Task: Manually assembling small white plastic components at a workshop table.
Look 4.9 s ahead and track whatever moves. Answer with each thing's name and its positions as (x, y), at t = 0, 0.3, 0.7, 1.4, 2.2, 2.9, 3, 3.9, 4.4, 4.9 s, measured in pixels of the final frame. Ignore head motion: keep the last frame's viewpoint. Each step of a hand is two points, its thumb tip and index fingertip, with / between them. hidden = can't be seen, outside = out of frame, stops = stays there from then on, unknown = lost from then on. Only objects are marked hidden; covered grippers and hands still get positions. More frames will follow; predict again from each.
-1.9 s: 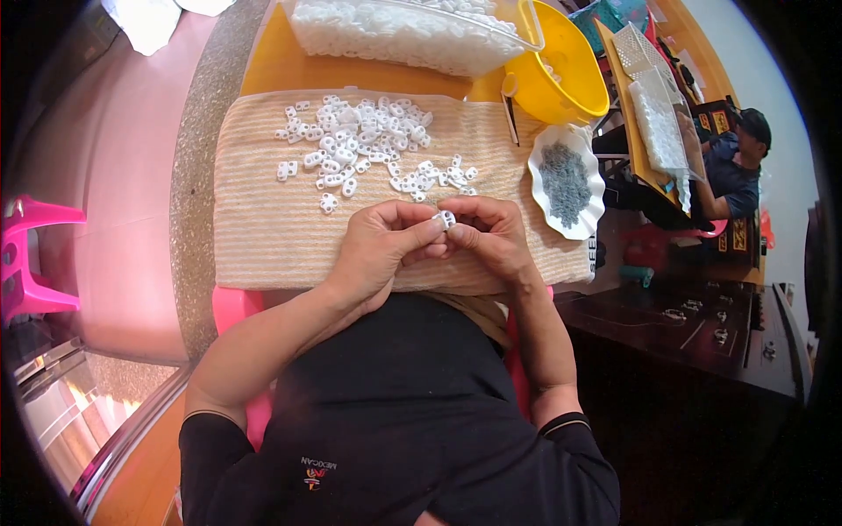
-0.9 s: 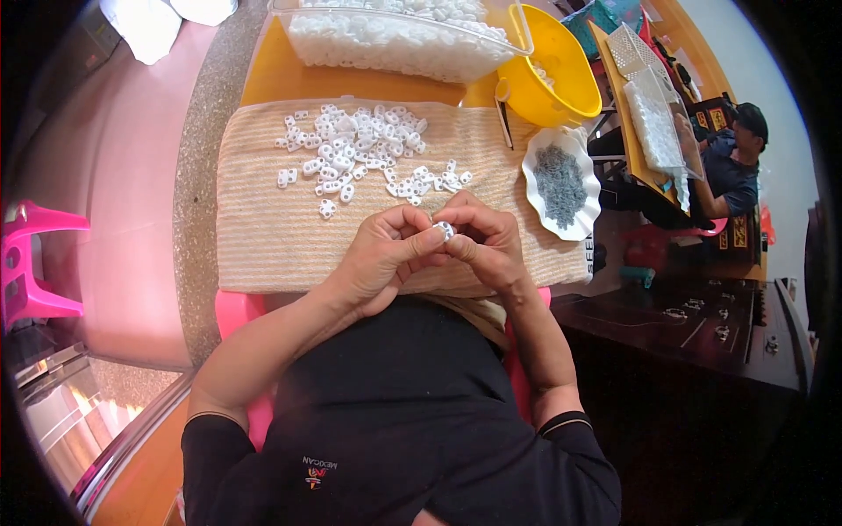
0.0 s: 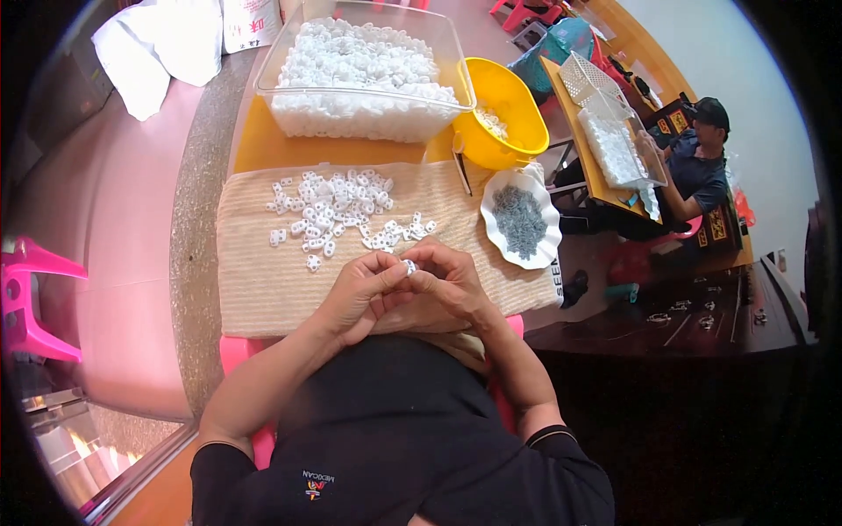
white plastic cord lock with two holes: (409, 267) (410, 268) (411, 279) (428, 298) (466, 279) (499, 242) (499, 242) (549, 157) (567, 123) hidden
left hand: (401, 265)/(401, 269) (400, 265)/(398, 268) (400, 266)/(400, 268) (408, 277)/(404, 278) stops
right hand: (411, 278)/(401, 259) (408, 279)/(400, 256) (408, 280)/(401, 261) (412, 290)/(408, 268) (440, 275)/(442, 254) (529, 226)/(531, 219) (525, 220)/(526, 215) (449, 201)/(451, 196) (551, 122)/(555, 120) (442, 206)/(441, 196)

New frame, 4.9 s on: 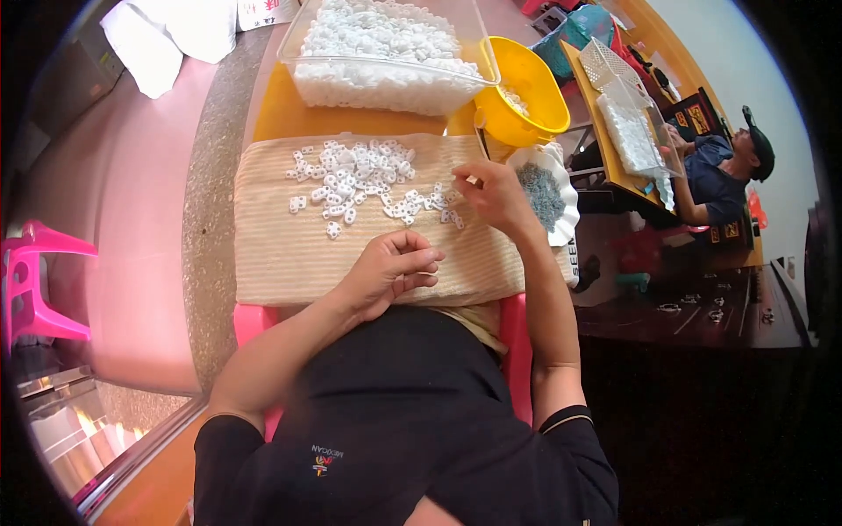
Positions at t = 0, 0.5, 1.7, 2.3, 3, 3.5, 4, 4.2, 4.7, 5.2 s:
left hand: (431, 250)/(428, 253) (431, 252)/(427, 254) (416, 231)/(420, 234) (416, 234)/(422, 229) (418, 239)/(423, 233) (421, 241)/(423, 234) (417, 239)/(420, 234) (415, 238)/(417, 233) (416, 238)/(419, 237) (422, 242)/(422, 243)
right hand: (463, 180)/(461, 170) (443, 192)/(442, 185) (430, 234)/(428, 228) (429, 239)/(423, 232) (426, 248)/(421, 234) (424, 252)/(419, 236) (426, 246)/(418, 236) (426, 243)/(419, 235) (431, 232)/(424, 230) (432, 239)/(425, 238)

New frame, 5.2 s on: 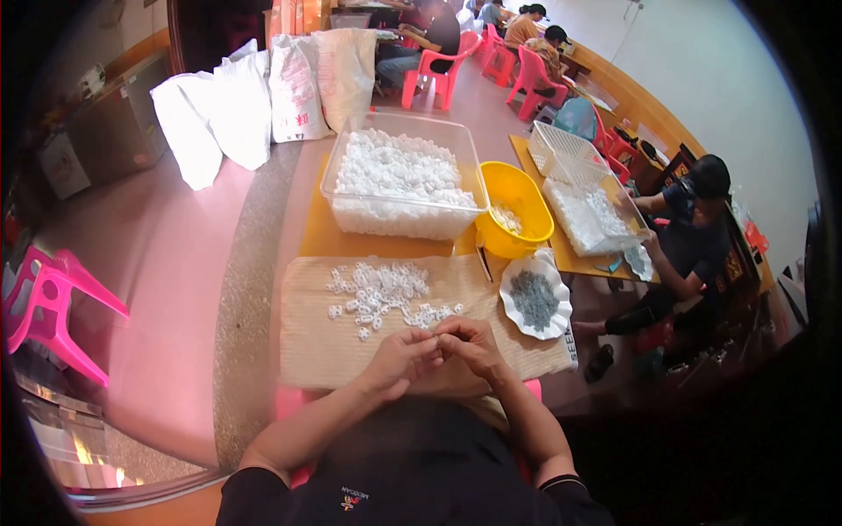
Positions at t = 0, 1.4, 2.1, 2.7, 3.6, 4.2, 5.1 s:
right hand: (442, 338)/(436, 337) (462, 307)/(460, 298) (522, 306)/(522, 298) (521, 303)/(521, 300) (519, 301)/(519, 300) (520, 301)/(519, 300) (526, 298)/(522, 292)

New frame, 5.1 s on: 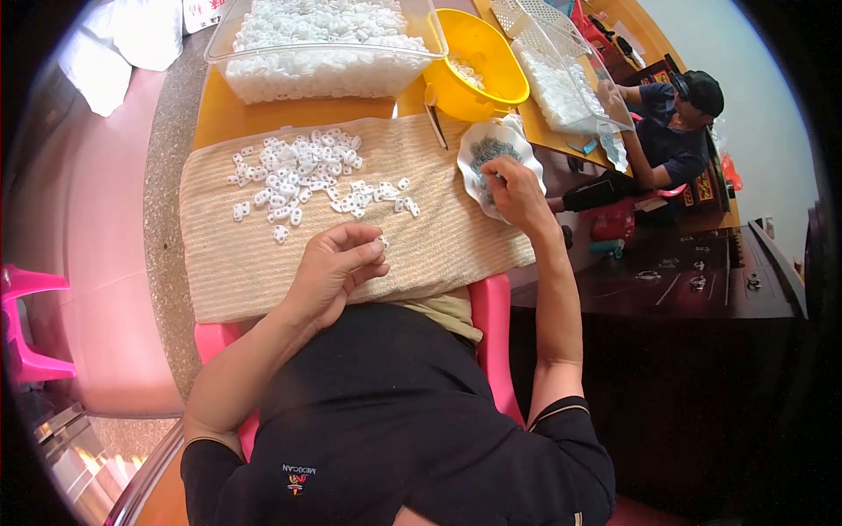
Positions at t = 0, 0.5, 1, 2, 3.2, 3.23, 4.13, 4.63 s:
tiny metal spring: hidden (459, 172) hidden hidden (392, 242) (392, 242) (392, 246) hidden
right hand: (493, 177)/(487, 169) (466, 188)/(462, 177) (438, 213)/(431, 205) (439, 220)/(440, 214) (397, 246)/(395, 244) (397, 246)/(395, 244) (397, 248)/(396, 247) (396, 250)/(397, 252)

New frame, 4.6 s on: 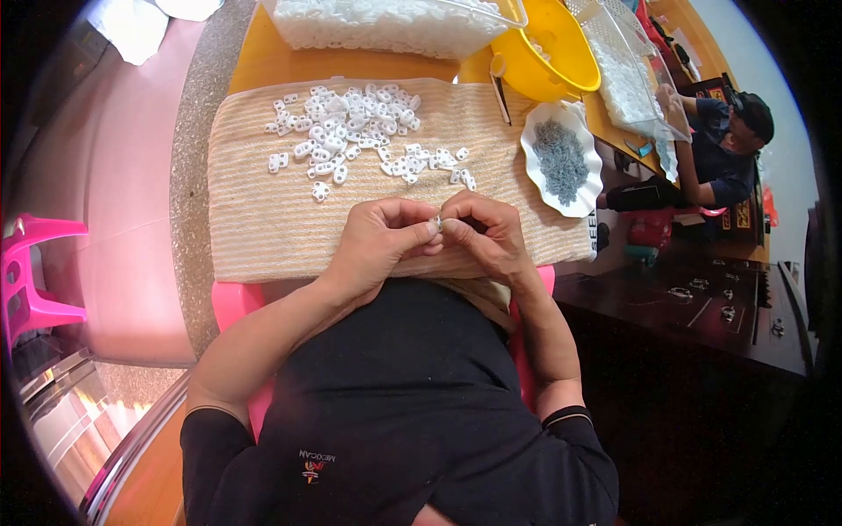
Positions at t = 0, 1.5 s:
right hand: (447, 225)/(447, 226) (417, 120)/(416, 112)

